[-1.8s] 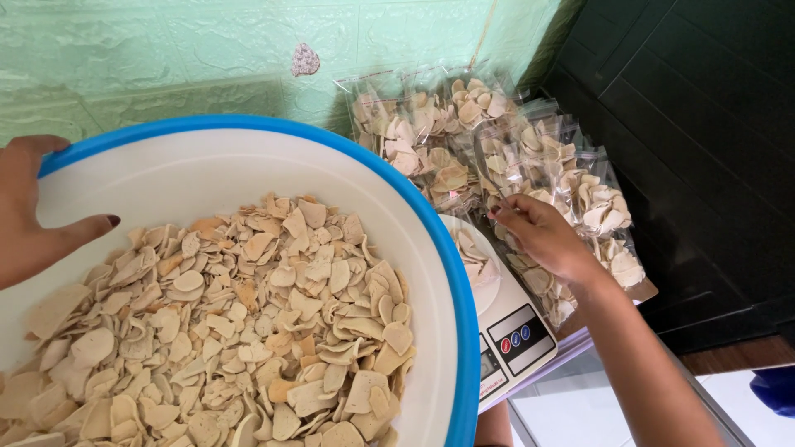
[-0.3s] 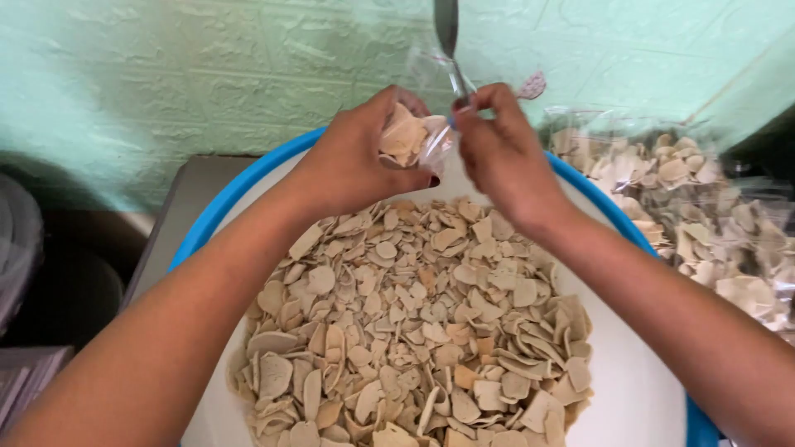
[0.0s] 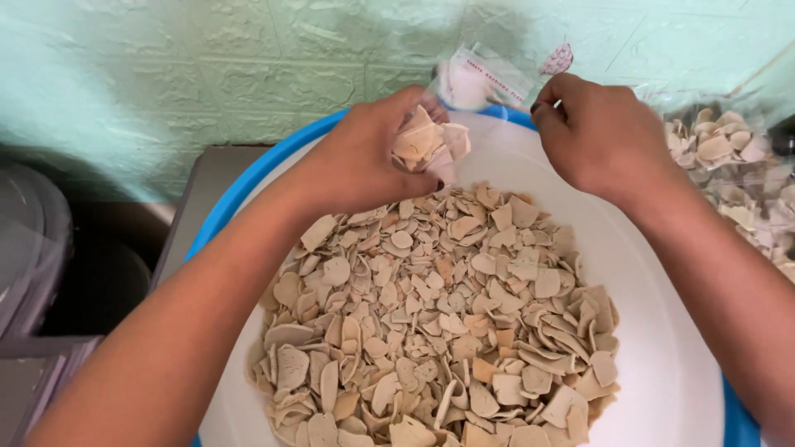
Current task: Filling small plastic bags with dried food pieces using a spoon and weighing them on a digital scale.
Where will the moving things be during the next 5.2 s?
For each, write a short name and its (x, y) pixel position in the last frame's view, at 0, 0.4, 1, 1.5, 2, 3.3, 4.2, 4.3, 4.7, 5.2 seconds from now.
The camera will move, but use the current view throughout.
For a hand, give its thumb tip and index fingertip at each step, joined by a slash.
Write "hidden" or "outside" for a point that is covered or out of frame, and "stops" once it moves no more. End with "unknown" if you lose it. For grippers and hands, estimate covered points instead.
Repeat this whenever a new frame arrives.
metal spoon: (497, 97) (421, 245) (395, 301) (400, 312) (391, 319) (507, 160) outside outside (511, 23) (481, 50)
clear plastic bag of dried chips: (435, 130) (434, 123) (431, 122) (431, 130) (426, 129) (421, 175) (429, 116) (428, 113) (424, 120) (441, 132)
left hand: (433, 185)/(444, 126) (434, 173)/(436, 108) (435, 174)/(438, 105) (431, 182)/(436, 108) (422, 180)/(429, 113) (405, 237)/(429, 131) (445, 160)/(453, 96) (437, 153)/(446, 104) (450, 142)/(447, 99) (469, 148)/(486, 101)
right hand: (541, 107)/(541, 118) (461, 219)/(468, 230) (428, 276)/(438, 280) (430, 285)/(440, 290) (421, 294)/(426, 302) (563, 113)/(587, 142) (618, 24)/(621, 51) (603, 34)/(604, 58) (554, 66)/(559, 88) (482, 142)/(477, 112)

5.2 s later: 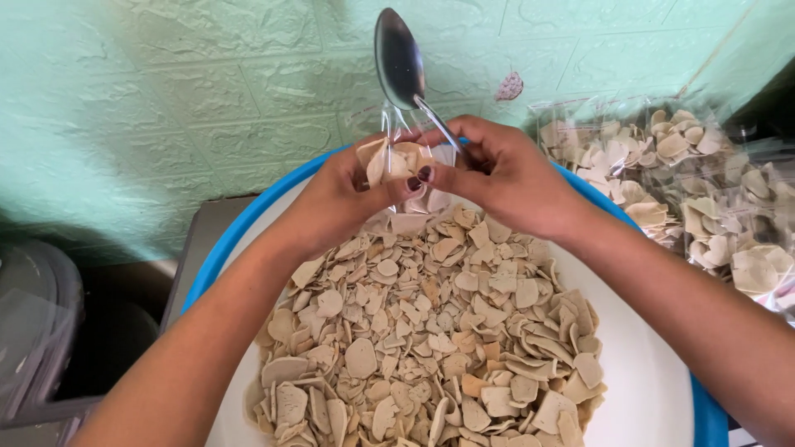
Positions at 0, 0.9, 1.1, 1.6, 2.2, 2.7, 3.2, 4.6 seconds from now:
metal spoon: (417, 99) (449, 112) (434, 141) (433, 152) (451, 144) (450, 162) (455, 157) (438, 162)
clear plastic bag of dried chips: (404, 168) (390, 164) (388, 173) (389, 177) (388, 174) (384, 175) (384, 181) (391, 177)
left hand: (418, 183)/(430, 140) (395, 195)/(406, 163) (396, 208)/(399, 186) (392, 215)/(385, 204) (386, 206)/(394, 176) (376, 207)/(388, 175) (389, 215)/(399, 178) (387, 213)/(392, 166)
right hand: (432, 176)/(425, 150) (490, 110)/(517, 125) (471, 134)/(502, 145) (467, 148)/(498, 157) (483, 136)/(515, 136) (488, 148)/(525, 152) (484, 137)/(527, 145) (472, 144)/(515, 156)

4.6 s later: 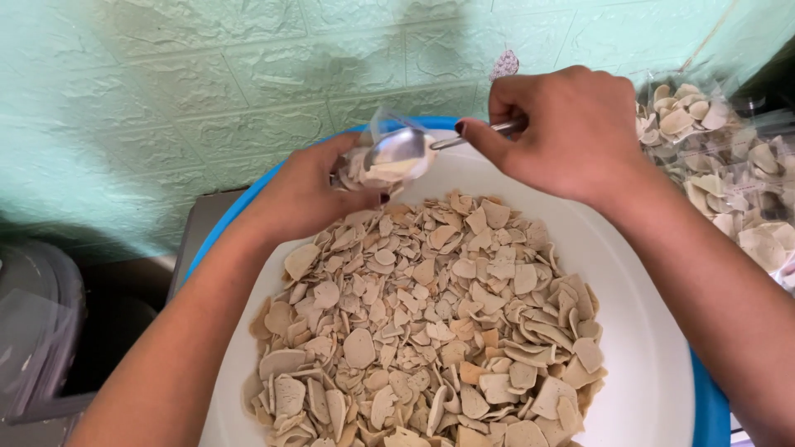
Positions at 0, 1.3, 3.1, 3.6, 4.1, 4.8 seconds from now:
metal spoon: (430, 147) hidden outside outside (774, 190) (727, 191)
clear plastic bag of dried chips: (383, 164) (573, 40) (661, 284) (661, 284) (661, 278) (668, 218)
left hand: (379, 202)/(383, 153) (359, 161)/(333, 106) unknown
right hand: (464, 127)/(510, 138) outside (790, 235)/(769, 236) (773, 241)/(760, 251) (681, 262)/(674, 269) (721, 222)/(709, 228)

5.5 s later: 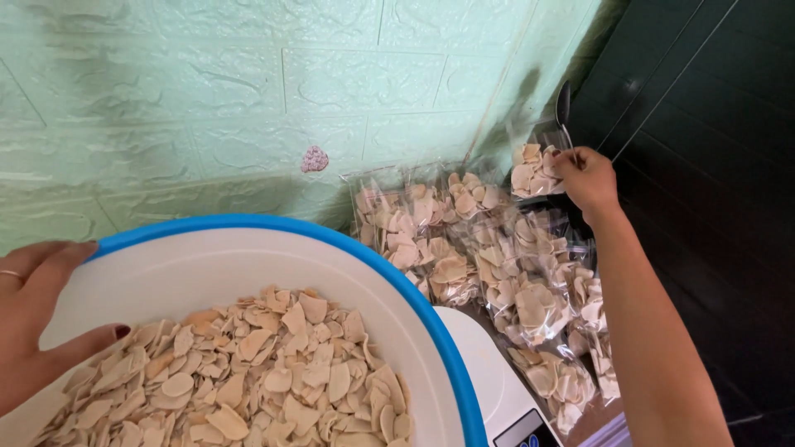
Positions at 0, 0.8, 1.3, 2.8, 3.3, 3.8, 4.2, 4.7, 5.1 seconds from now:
metal spoon: (565, 127) (532, 151) (515, 165) (512, 143) (506, 147) (528, 120) (360, 183) (307, 321) (323, 296)
clear plastic bag of dried chips: (535, 165) (519, 187) (515, 191) (499, 177) (493, 176) (498, 185) stops
right hand: (556, 158)/(557, 167) (535, 175)/(533, 185) (527, 183)/(528, 203) (523, 171)/(516, 178) (509, 165)/(519, 174) (538, 135)/(542, 143) (382, 181)/(372, 192) (335, 297)/(349, 292) (349, 278)/(362, 281)

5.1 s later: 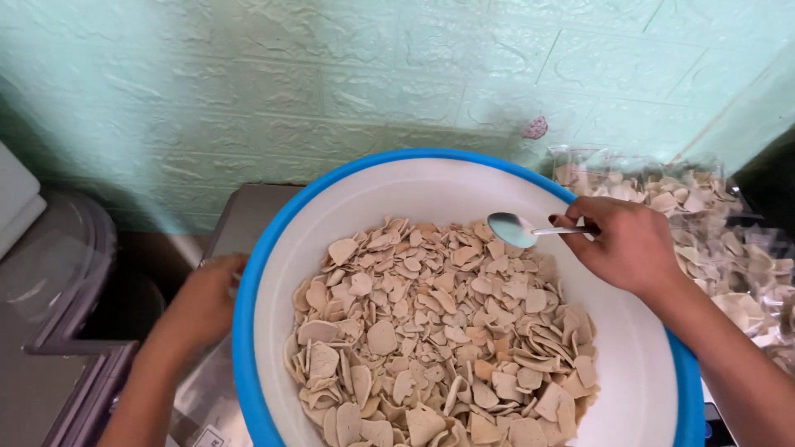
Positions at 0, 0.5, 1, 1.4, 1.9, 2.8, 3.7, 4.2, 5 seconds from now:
metal spoon: (534, 232) (536, 232) (531, 233) (527, 233) (524, 237) (569, 167) (481, 185) (480, 189) (454, 207)
empty clear plastic bag: hidden (204, 378) (200, 378) (203, 327) (198, 264) (509, 190) (457, 202) (472, 195) (477, 204)
left hand: (259, 297)/(266, 271) (234, 312)/(231, 321) (239, 306)/(251, 282) (234, 281)/(237, 283) (178, 235)/(153, 220) (470, 185)/(473, 146) (456, 205)/(462, 162) (451, 201)/(464, 166) (474, 222)/(476, 186)
right hand: (565, 222)/(572, 229) (567, 223)/(569, 226) (564, 230)/(565, 227) (561, 229)/(561, 229) (554, 232)/(558, 230) (538, 156)/(528, 182) (481, 165)/(485, 176) (499, 190)/(484, 195) (471, 214)/(459, 188)

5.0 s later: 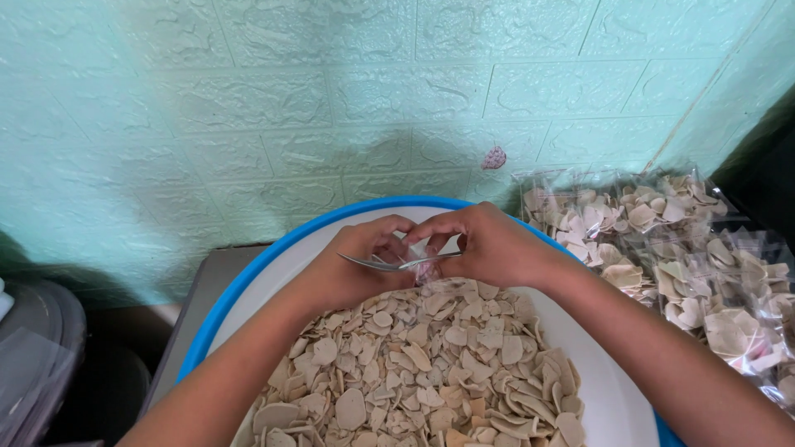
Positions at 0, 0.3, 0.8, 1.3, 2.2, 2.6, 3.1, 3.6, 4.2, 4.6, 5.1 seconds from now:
metal spoon: (400, 266) (400, 274) (399, 271) (415, 260) (405, 196) (415, 284) (426, 387) outside (589, 423) (485, 323) hidden
empty clear plastic bag: (419, 263) (407, 260) (417, 260) (408, 256) (401, 265) (398, 260) (394, 262) stops
left hand: (422, 280)/(421, 240) (418, 291)/(420, 239) (409, 302)/(418, 229) (366, 292)/(389, 253) (401, 302)/(400, 259) (398, 293)/(398, 249) (397, 293)/(394, 250) (393, 295)/(395, 251) (391, 294)/(393, 248) (391, 291)/(390, 246) (391, 287)/(388, 241)
right hand: (417, 272)/(404, 244) (421, 277)/(399, 236) (421, 286)/(404, 234) (423, 284)/(408, 223) (453, 222)/(451, 211) outside (462, 383)/(475, 390) (547, 440)/(566, 443) (602, 399)/(612, 393) (511, 298)/(526, 308) outside

